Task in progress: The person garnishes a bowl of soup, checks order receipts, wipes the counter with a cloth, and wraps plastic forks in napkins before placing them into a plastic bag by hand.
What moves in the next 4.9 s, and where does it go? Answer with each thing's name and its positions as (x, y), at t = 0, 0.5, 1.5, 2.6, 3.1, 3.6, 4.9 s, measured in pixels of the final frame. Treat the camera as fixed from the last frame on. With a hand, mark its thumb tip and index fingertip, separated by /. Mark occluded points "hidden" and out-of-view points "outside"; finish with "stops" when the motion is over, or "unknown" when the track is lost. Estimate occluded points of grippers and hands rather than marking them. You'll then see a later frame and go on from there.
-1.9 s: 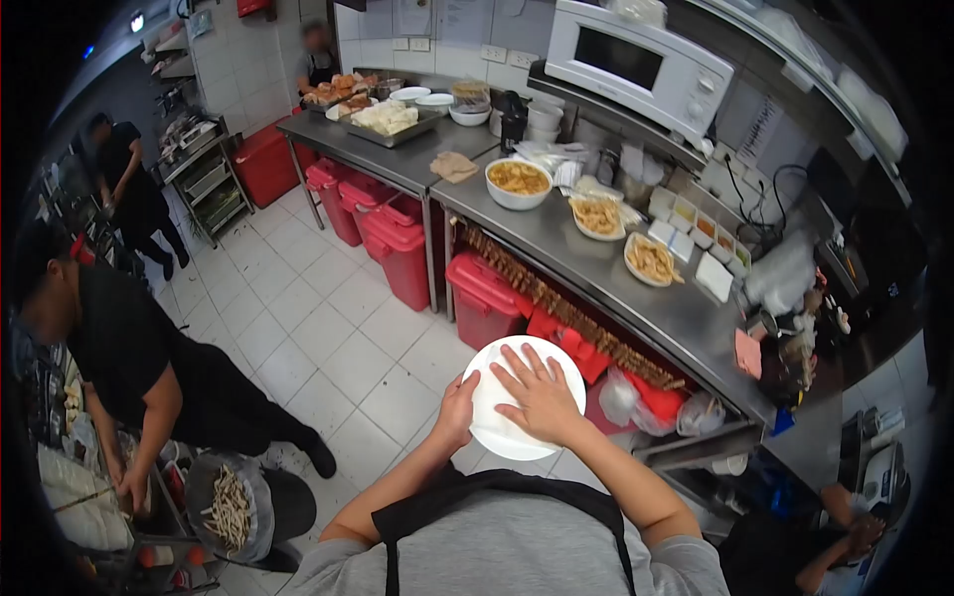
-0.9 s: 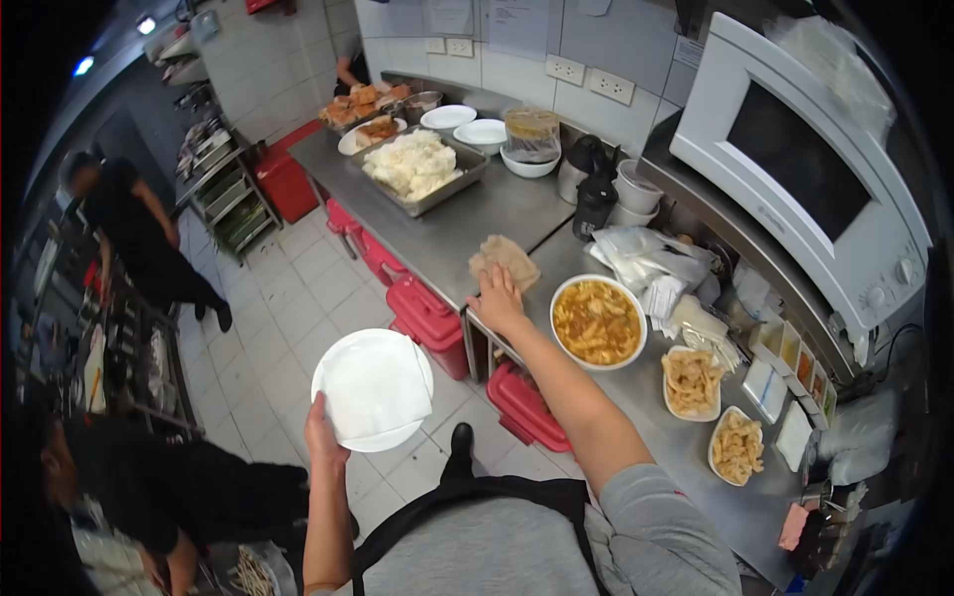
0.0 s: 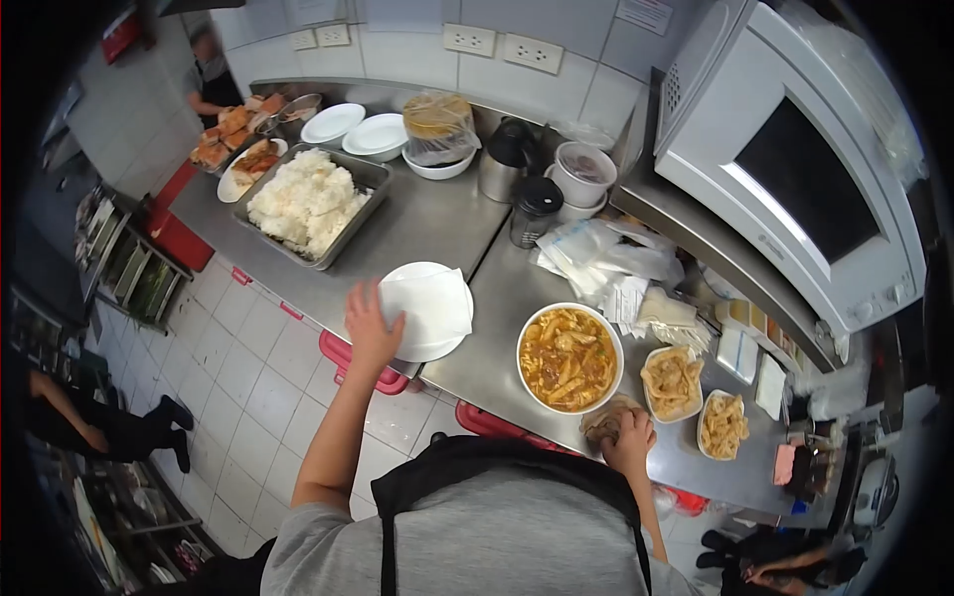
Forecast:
white bowl of soup: (569, 359) (568, 359) (482, 316) (429, 326) (571, 432) (692, 516) (753, 451)
left hand: (402, 315)/(376, 280) (482, 364)/(479, 298) (434, 366)/(435, 275) (384, 298)/(408, 298) (540, 405)/(563, 412) (697, 490)/(703, 495) (767, 442)/(761, 433)
right hand: (612, 437)/(621, 413) (584, 422)/(621, 362) (511, 370)/(534, 294) (487, 327)/(464, 318) (638, 468)/(619, 450) (731, 545)/(724, 530) (795, 457)/(793, 459)

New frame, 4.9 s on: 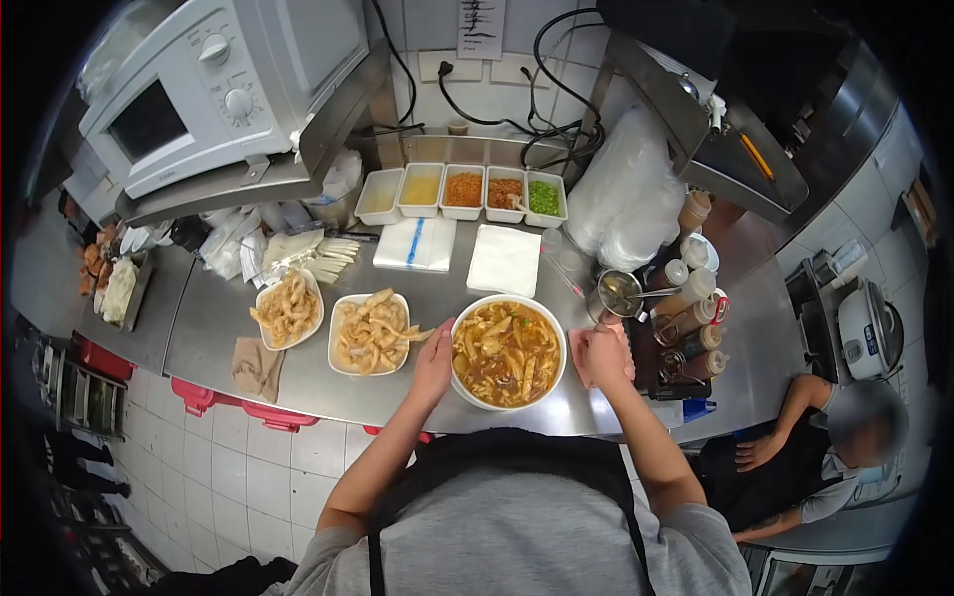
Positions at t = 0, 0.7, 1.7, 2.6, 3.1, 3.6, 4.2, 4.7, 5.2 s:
white bowl of soup: (507, 353) (509, 356) (505, 356) (505, 356) (505, 356) (505, 356) (505, 356) (511, 358) (571, 421)
pink cloth: (599, 358) (577, 342) (597, 374) stops
left hand: (447, 334)/(453, 323) (450, 346)/(455, 347) (505, 200)/(501, 203) (503, 191)/(498, 188) (495, 320)/(491, 313) (502, 328)/(495, 326) (436, 363)/(444, 373) (462, 325)/(486, 331) (536, 368)/(553, 381)
right hand: (587, 339)/(589, 343) (547, 310)/(554, 315) (553, 213)/(550, 212) (548, 189)/(547, 190) (518, 321)/(513, 318) (528, 324)/(524, 317) (564, 383)/(553, 383) (560, 346)/(541, 342) (619, 435)/(603, 421)

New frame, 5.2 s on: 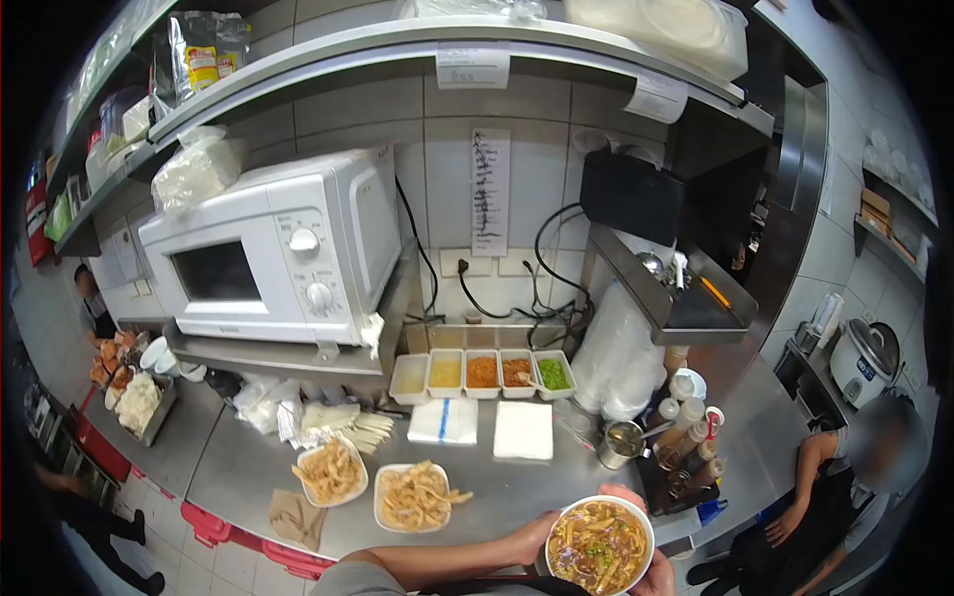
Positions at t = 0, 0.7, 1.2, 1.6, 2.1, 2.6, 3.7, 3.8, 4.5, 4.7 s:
white plate lined with a napkin: hidden hidden (751, 536) (758, 485) (752, 455) stops
white bowl of soup: (599, 547) (753, 574) (763, 527) (763, 478) (763, 442) stops
wooden clothespin: hidden hidden hidden hidden hidden hidden (341, 591) outside outside (804, 476)
left hand: (565, 509)/(580, 517) (740, 537)/(742, 544) (747, 499)/(744, 506) (747, 468)/(735, 477) (768, 477)/(770, 484) outside (357, 579)/(351, 580) (362, 595)/outside outside/(599, 590) (669, 571)/(661, 556)
right hand: (643, 546)/(627, 539) (790, 568)/(778, 563) (791, 522)/(782, 518) (776, 466)/(765, 469) (797, 393)/(790, 392) (611, 584)/(585, 570) (523, 580)/(501, 553) (524, 580)/(502, 553) (611, 595)/(607, 591) (751, 488)/(755, 495)

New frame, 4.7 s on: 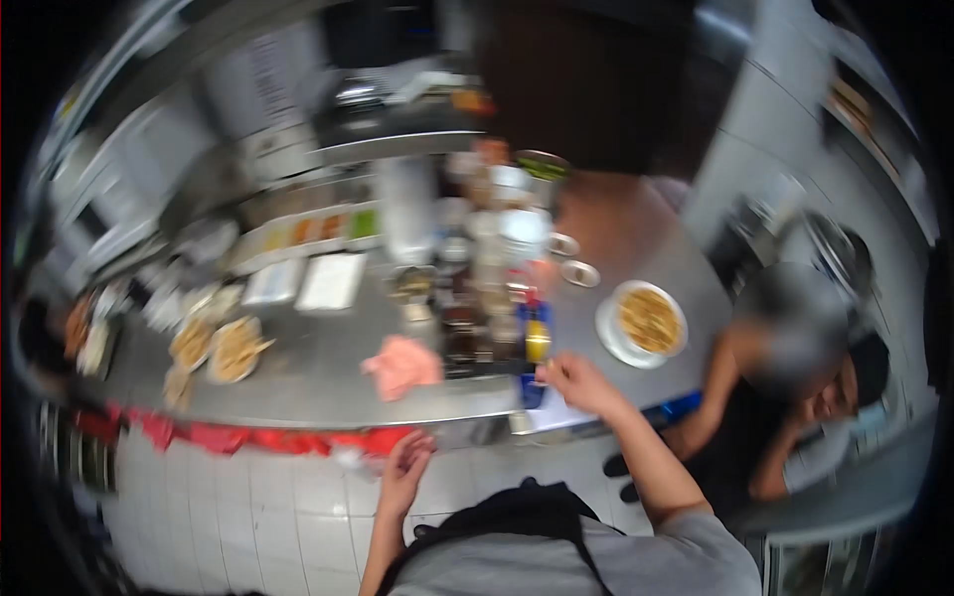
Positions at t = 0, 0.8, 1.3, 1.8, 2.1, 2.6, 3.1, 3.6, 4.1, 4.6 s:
white plate lined with a napkin: (634, 329) (634, 329) (634, 329) (639, 307) (638, 276) (638, 261) (638, 261) (638, 261) (638, 261) hidden
white bowl of soup: (648, 320) (648, 320) (648, 320) (651, 293) (649, 264) (650, 248) stops
wooden clothespin: (543, 372) (694, 334) (703, 316) (703, 316) (703, 316) (703, 316) hidden hidden hidden hidden
white order receipt: hidden hidden hidden hidden (159, 35) (159, 35) (159, 35) (159, 35) (159, 35) (132, 65)
left hand: (427, 455)/(422, 433) (544, 450)/(543, 432) (546, 442)/(545, 425) (516, 463)/(508, 446) (505, 465)/(495, 449) (371, 396)/(374, 388) (200, 279)/(207, 275) (185, 141)/(192, 133) (144, 77)/(150, 74) (115, 66)/(123, 69)
right hand: (538, 370)/(557, 383) (680, 334)/(675, 340) (631, 370)/(634, 366) (640, 333)/(635, 326) (641, 300)/(636, 298) (647, 288)/(637, 281) (585, 235)/(575, 215) outside outside outside

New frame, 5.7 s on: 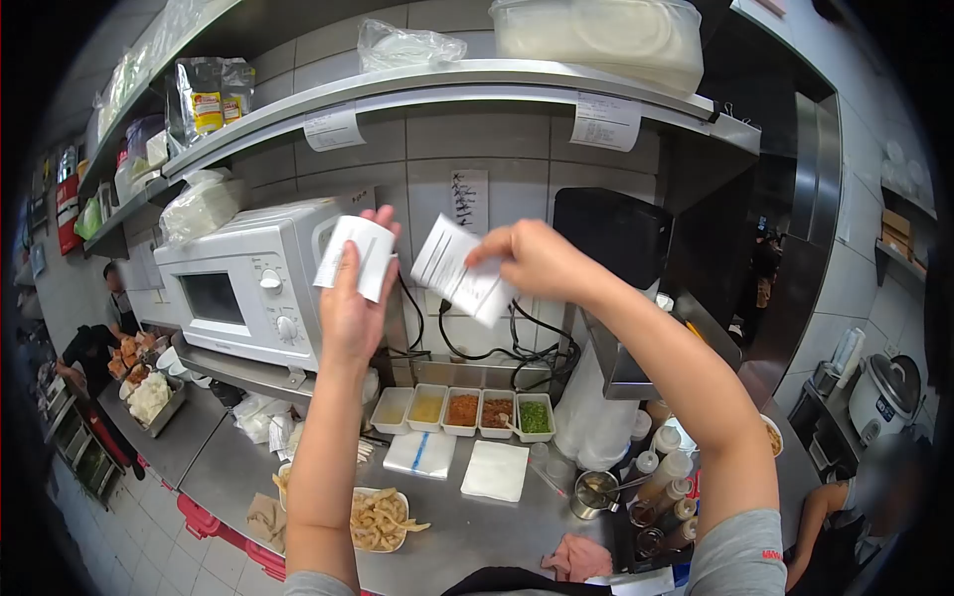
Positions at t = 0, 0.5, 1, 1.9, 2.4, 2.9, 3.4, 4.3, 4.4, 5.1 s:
white order receipt: (464, 270) (438, 140) (423, 115) stops
white order receipt: (355, 256) (327, 285) (354, 300) (391, 289) (358, 238) (393, 244) (432, 222) (415, 280) (411, 315) (471, 556)
white order receipt: hidden (275, 314) (301, 307) (343, 296) (421, 295) (437, 246) (441, 280) (447, 275) (447, 274) (821, 538)
left hand: (348, 240)/(369, 215) (327, 271)/(352, 239) (363, 299)/(370, 281) (411, 307)/(400, 275) (339, 224)/(380, 207) (374, 242)/(406, 226) (380, 244)/(430, 235) (392, 310)/(417, 294) (403, 320)/(434, 317) (477, 587)/(480, 547)
right hand: (512, 266)/(474, 259) (456, 164)/(440, 133) (436, 155)/(456, 120) (405, 275)/(403, 272) (442, 294)/(434, 273) (438, 250)/(435, 253) (450, 225)/(448, 235) (454, 301)/(465, 262) (450, 328)/(465, 302) (825, 531)/(830, 523)

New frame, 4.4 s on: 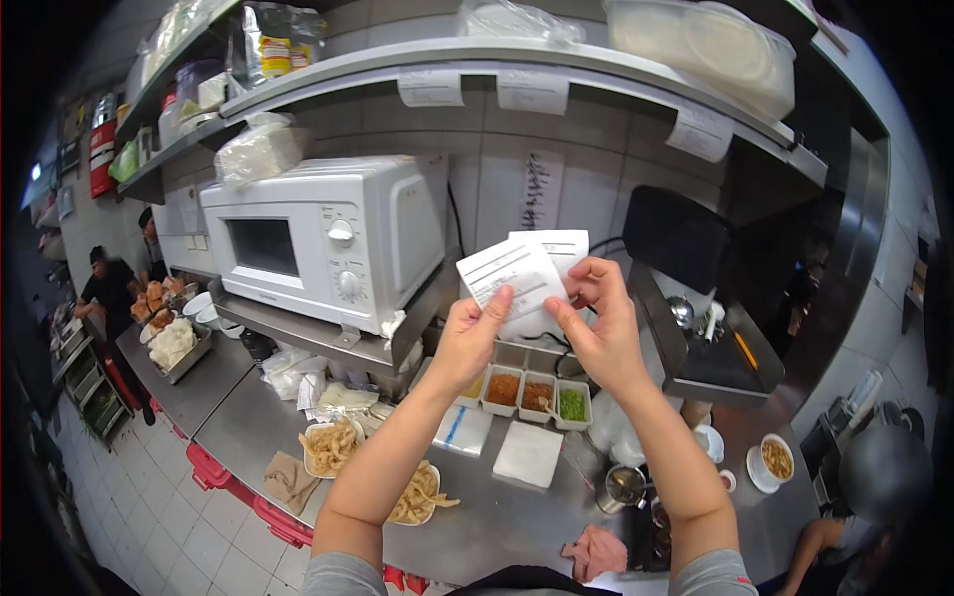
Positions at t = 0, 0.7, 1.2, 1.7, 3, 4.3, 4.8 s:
white order receipt: (510, 286) (532, 538) outside hidden hidden hidden hidden
white order receipt: (555, 250) (815, 567) hidden hidden hidden hidden hidden
left hand: (502, 290)/(528, 291) (533, 569)/(540, 529) outside unknown
right hand: (552, 304)/(567, 281) (821, 560)/(825, 554) (721, 572)/(723, 561) outside (320, 590)/(323, 580) unknown

